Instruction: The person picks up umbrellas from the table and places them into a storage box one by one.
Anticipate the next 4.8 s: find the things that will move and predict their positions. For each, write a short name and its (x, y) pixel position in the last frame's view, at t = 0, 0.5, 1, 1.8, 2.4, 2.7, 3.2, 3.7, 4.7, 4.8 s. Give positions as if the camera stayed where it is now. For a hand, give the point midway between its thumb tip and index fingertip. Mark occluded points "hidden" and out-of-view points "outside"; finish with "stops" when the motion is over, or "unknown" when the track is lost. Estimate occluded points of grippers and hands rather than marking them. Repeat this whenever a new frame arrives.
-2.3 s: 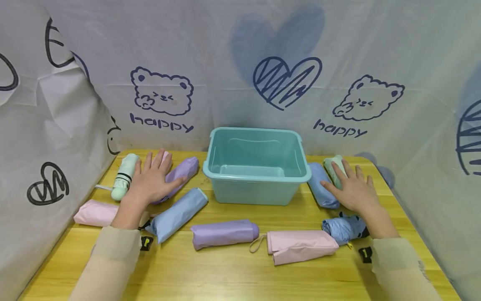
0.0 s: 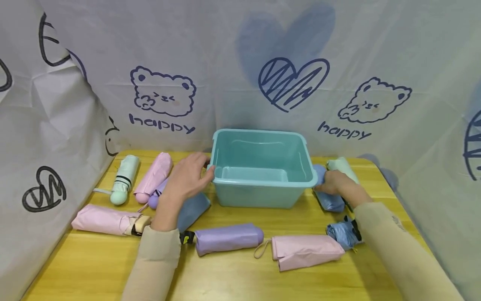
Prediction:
light blue folded umbrella: (328, 188) (327, 188) (328, 187) (330, 179) (335, 165) (328, 156) (306, 146) (281, 144) (247, 164) (246, 167)
right hand: (314, 185) (314, 186) (315, 183) (324, 169) (332, 157) (324, 150) (299, 144) (276, 144) (240, 161) (240, 166)

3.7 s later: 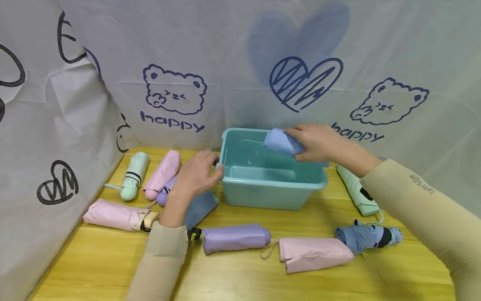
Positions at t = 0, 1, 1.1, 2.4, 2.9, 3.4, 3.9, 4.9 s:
light blue folded umbrella: (292, 144) (256, 164) (255, 167) stops
right hand: (286, 144) (248, 161) (248, 165) (247, 167) (252, 153) (277, 144) (304, 141) (340, 158)

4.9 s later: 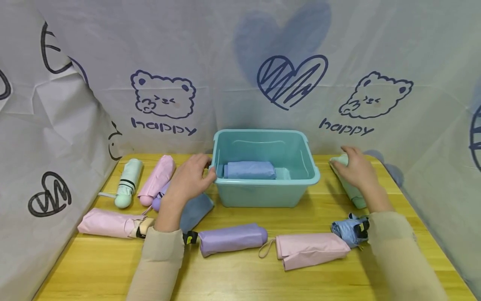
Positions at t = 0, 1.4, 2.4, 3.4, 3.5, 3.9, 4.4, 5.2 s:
mint green folded umbrella: (348, 182) (351, 181) (341, 166) (322, 146) (319, 144) (303, 142) (286, 144) (259, 158)
right hand: (331, 153) (340, 168) (334, 153) (315, 140) (311, 140) (296, 142) (277, 146) (250, 157)

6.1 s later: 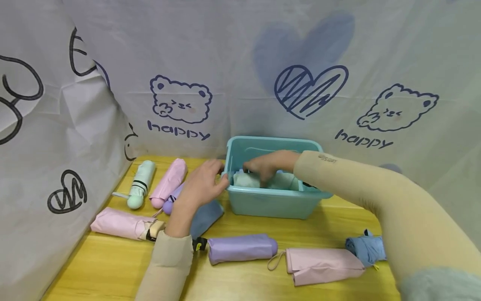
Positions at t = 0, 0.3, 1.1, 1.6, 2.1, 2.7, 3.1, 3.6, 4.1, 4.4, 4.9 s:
right hand: (250, 179) (249, 181) (251, 182) (249, 180) (256, 167) (264, 152) (268, 154) (265, 170) (253, 198) (245, 215) (239, 238)

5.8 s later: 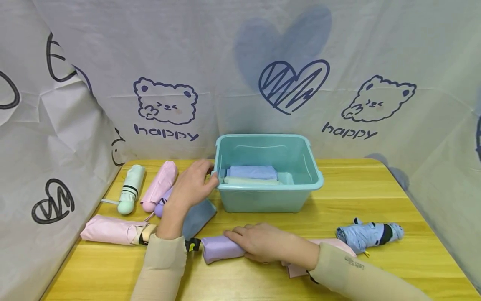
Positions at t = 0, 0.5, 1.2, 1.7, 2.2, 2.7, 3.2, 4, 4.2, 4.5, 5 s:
purple folded umbrella: (236, 246) (238, 245) (245, 234) (246, 224) (253, 215) (262, 203) (266, 185) (259, 171) (258, 171) (253, 173) (251, 179)
right hand: (233, 238) (237, 236) (245, 227) (246, 220) (253, 211) (264, 199) (267, 182) (257, 167) (256, 167) (250, 170) (246, 178)

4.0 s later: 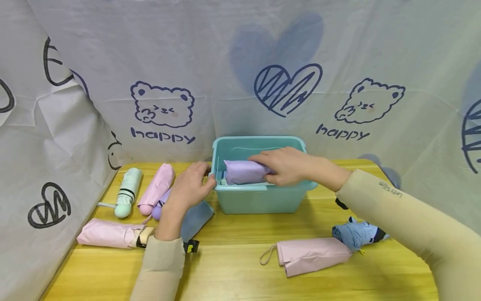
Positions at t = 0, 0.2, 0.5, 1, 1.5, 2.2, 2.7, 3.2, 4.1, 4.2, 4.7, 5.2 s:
purple folded umbrella: (256, 171) (254, 172) (250, 174) (248, 180) (249, 184) hidden hidden hidden hidden hidden hidden hidden
right hand: (254, 168) (252, 168) (247, 172) (243, 179) (244, 186) (241, 187) (244, 189) (248, 187) (258, 167) (261, 165) (278, 168) (284, 190)

